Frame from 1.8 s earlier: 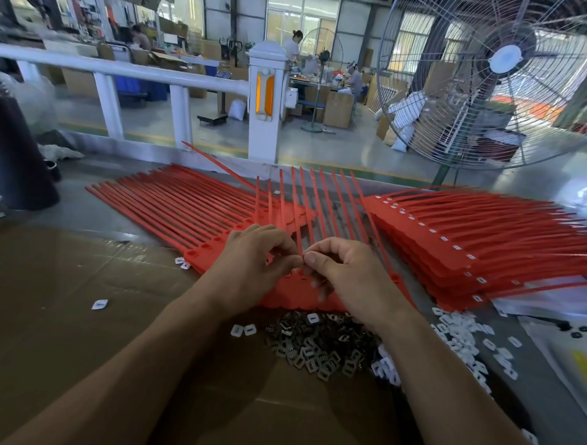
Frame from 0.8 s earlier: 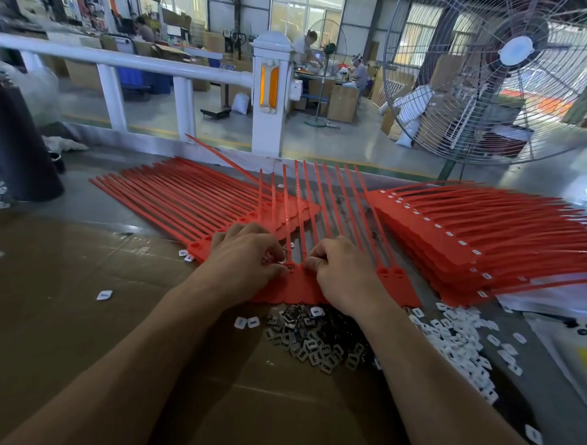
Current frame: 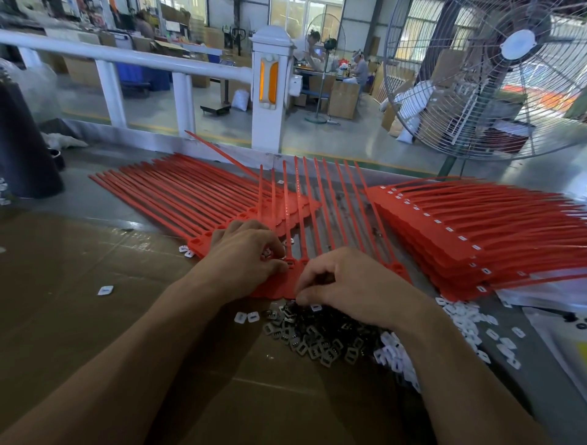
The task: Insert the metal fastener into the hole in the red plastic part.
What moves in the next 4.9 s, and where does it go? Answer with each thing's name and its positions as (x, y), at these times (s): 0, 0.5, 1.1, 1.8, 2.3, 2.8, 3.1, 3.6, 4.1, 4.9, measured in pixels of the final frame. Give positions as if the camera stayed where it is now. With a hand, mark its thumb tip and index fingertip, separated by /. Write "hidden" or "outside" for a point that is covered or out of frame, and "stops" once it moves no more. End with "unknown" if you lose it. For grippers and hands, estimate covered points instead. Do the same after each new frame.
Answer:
small metal fastener: hidden (293, 299) (322, 255) (323, 261) stops
small metal fastener: hidden hidden hidden hidden hidden hidden hidden hidden (327, 274) (339, 262)
right hand: (295, 297)/(294, 295) (293, 300)/(297, 299) (325, 254)/(321, 252) (323, 253)/(321, 256) (322, 255)/(322, 258) (321, 302)/(323, 296) (320, 309)/(323, 304) (319, 300)/(324, 299) (336, 275)/(325, 275) (338, 255)/(341, 260)

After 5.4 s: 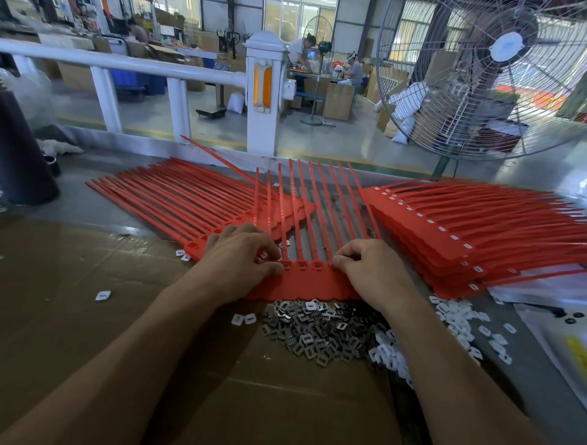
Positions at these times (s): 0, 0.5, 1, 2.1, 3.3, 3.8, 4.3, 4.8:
right hand: (333, 255)/(331, 261) (339, 252)/(335, 257) (336, 309)/(340, 301) (333, 294)/(334, 289) (350, 257)/(347, 262) (349, 256)/(348, 259) (346, 258)/(345, 263) (318, 306)/(321, 304)

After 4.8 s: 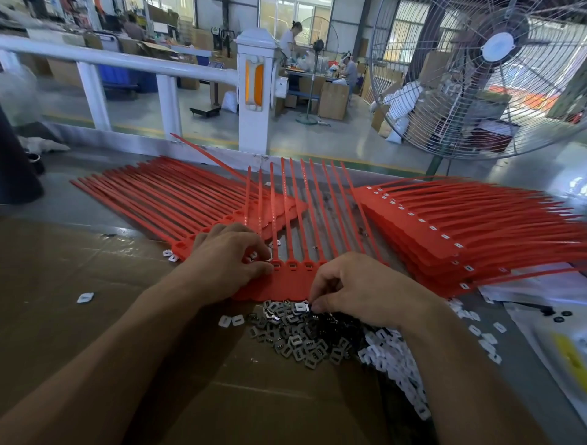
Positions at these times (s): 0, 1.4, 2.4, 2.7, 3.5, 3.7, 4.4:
right hand: (309, 307)/(311, 305) (326, 302)/(318, 298) (363, 250)/(354, 251) (357, 255)/(349, 257) (321, 310)/(323, 307) (322, 313)/(325, 308) (317, 304)/(321, 307)

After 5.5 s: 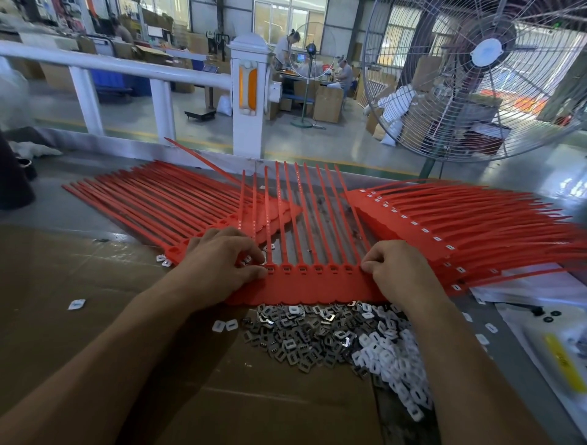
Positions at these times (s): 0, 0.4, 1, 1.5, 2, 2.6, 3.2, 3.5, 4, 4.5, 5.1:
small metal fastener: hidden hidden hidden hidden (377, 250) (378, 266) (377, 267) (378, 269) (378, 269) (378, 269) hidden
white plastic fastener: hidden hidden hidden hidden hidden hidden hidden hidden hidden (374, 308) (300, 265)
left hand: (267, 268)/(266, 255) (268, 268)/(266, 254) (268, 267)/(265, 254) (270, 266)/(267, 254) (269, 267)/(267, 254) (268, 268)/(266, 255) (268, 268)/(267, 254) (269, 268)/(268, 254) (268, 268)/(266, 255) (267, 268)/(266, 256) (297, 271)/(294, 255)
right hand: (364, 262)/(362, 268) (364, 261)/(363, 264) (316, 315)/(324, 306) (319, 313)/(323, 305) (378, 252)/(377, 252) (381, 260)/(381, 276) (375, 261)/(376, 269) (387, 259)/(384, 272) (372, 335)/(382, 313) (375, 307)/(379, 311) (301, 263)/(304, 254)

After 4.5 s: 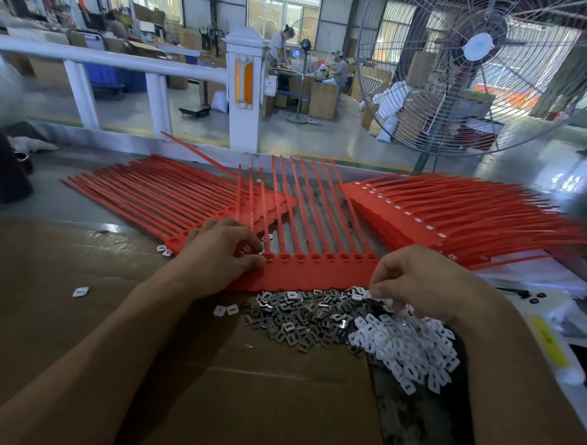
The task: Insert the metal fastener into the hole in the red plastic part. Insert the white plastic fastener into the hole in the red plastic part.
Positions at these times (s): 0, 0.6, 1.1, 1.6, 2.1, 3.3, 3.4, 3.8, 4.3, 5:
white plastic fastener: (370, 293) (298, 252) (290, 248) (266, 236) (239, 254) (236, 258) (237, 259) hidden hidden hidden
white plastic fastener: hidden hidden hidden hidden hidden hidden hidden (274, 252) (276, 249) (274, 237)
left hand: (266, 256)/(264, 245) (295, 257)/(292, 242) (283, 252)/(294, 246) (263, 240)/(265, 235) (237, 256)/(239, 253) (241, 251)/(229, 256) (242, 251)/(229, 257) (243, 254)/(226, 259) (260, 232)/(261, 233) (275, 240)/(275, 228)
right hand: (371, 292)/(374, 295) (299, 250)/(302, 242) (291, 246)/(293, 230) (279, 238)/(281, 227) (279, 252)/(274, 243) (274, 242)/(267, 243) (273, 245)/(267, 249) (276, 251)/(273, 249) (278, 246)/(276, 238) (290, 238)/(284, 225)

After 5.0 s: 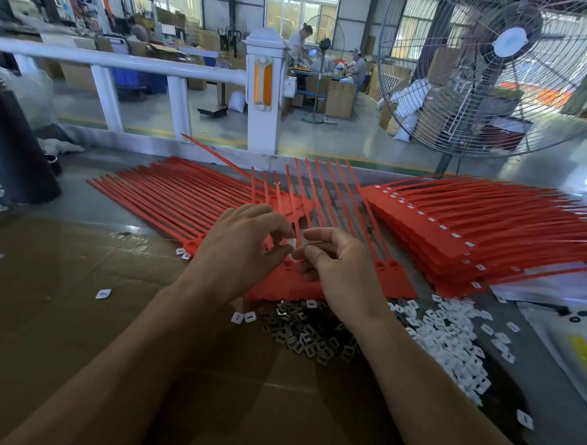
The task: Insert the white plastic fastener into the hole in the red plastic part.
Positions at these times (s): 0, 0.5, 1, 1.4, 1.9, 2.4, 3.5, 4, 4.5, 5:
white plastic fastener: (293, 244) (278, 255) (272, 263) (271, 265) hidden hidden hidden hidden hidden hidden
white plastic fastener: hidden (312, 303) (312, 303) (312, 303) (306, 306) (311, 267) (296, 247) (288, 256) (290, 263) hidden
left hand: (293, 247)/(294, 235) (283, 251)/(283, 242) (278, 259)/(274, 249) (272, 260)/(278, 254) (270, 265)/(281, 260) (283, 251)/(295, 247) (299, 249)/(299, 238) (294, 252)/(291, 246) (293, 258)/(292, 252) (274, 262)/(301, 252)
right hand: (308, 245)/(303, 232) (311, 244)/(303, 240) (311, 246)/(302, 246) (311, 248)/(307, 252) (304, 306)/(306, 299) (312, 260)/(310, 266) (334, 240)/(322, 235) (328, 247)/(317, 246) (326, 246)/(315, 246) (366, 243)/(366, 252)

